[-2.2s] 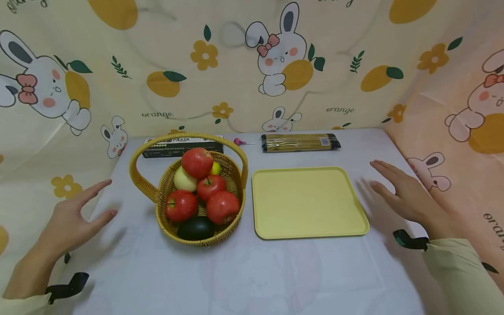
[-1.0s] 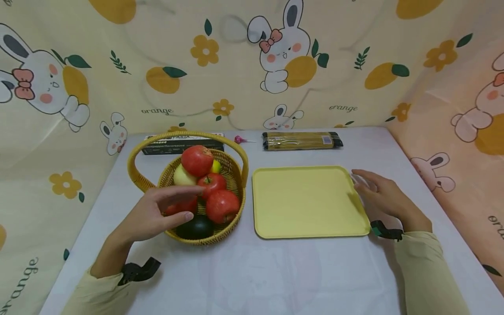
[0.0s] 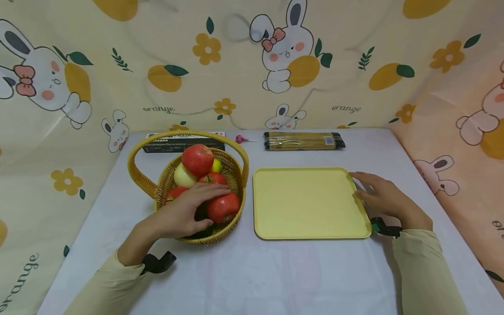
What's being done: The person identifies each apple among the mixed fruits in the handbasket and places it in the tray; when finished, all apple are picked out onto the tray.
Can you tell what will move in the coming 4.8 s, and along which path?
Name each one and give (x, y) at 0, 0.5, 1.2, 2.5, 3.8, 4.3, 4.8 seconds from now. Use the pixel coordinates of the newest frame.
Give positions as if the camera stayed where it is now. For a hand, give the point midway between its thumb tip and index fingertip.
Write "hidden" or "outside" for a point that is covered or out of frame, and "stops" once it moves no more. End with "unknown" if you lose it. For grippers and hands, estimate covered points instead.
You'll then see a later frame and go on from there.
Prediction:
red apple: (224, 207) (224, 207) (234, 196) (332, 182) (336, 177) stops
left hand: (226, 207) (230, 208) (238, 195) (339, 179) (341, 179) (320, 207) (241, 200)

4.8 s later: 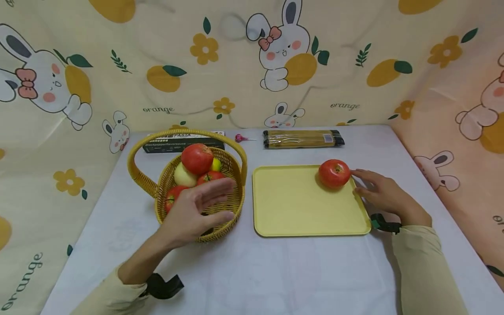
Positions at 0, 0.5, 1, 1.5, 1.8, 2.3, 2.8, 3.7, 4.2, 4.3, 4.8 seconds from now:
red apple: (197, 158) (197, 158) (197, 158) (197, 159) (198, 158) (198, 161) (209, 181) (314, 200) (327, 176) (324, 172) (308, 171)
left hand: (239, 198) (199, 169) (205, 149) (202, 153) (204, 154) (204, 158) (214, 178) (320, 197) (332, 173) (330, 168) (315, 167)

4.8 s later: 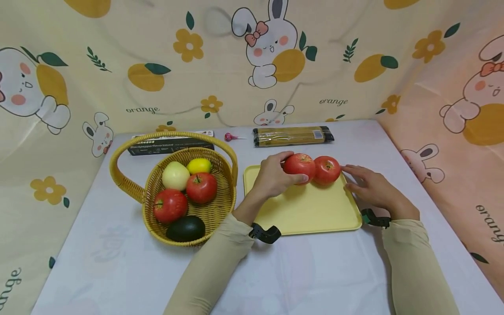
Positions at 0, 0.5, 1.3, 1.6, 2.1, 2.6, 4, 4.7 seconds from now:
red apple: (170, 206) (170, 206) (170, 206) (170, 206) (170, 206) (171, 205) (181, 203) (247, 210)
left hand: (306, 164) (300, 168) (315, 179) (276, 200) (194, 193) (180, 203) (190, 201) (253, 208)

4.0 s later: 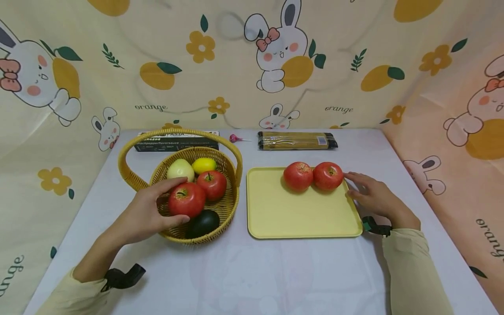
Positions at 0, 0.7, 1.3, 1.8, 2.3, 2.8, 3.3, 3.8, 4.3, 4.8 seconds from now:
red apple: (187, 200) (253, 210) (316, 217) (340, 213) (334, 210) stops
left hand: (194, 199) (258, 209) (322, 215) (346, 210) (341, 208) (337, 208) (337, 208) (336, 202) (310, 218) (231, 202)

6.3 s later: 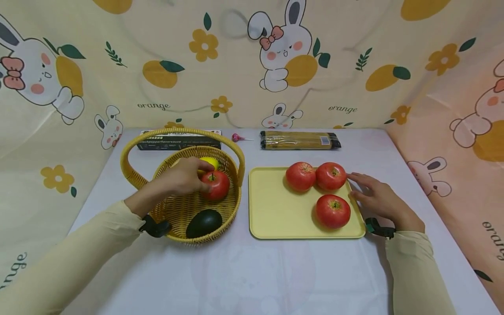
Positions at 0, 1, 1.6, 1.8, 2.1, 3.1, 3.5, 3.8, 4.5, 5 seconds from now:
red apple: (214, 186) (217, 187) (207, 189) (210, 195) (229, 201) (301, 206) (302, 210) stops
left hand: (218, 180) (222, 185) (215, 188) (220, 194) (237, 199) (309, 204) (311, 207) (307, 206) stops

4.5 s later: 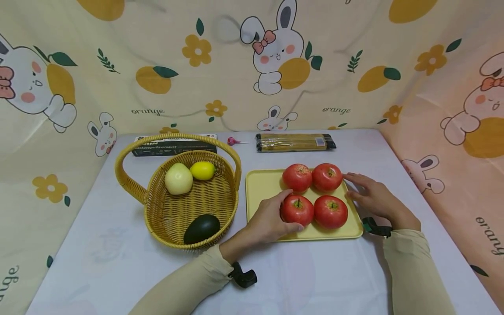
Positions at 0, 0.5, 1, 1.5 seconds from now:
left hand: (303, 208) (304, 210) (301, 198) (223, 187)

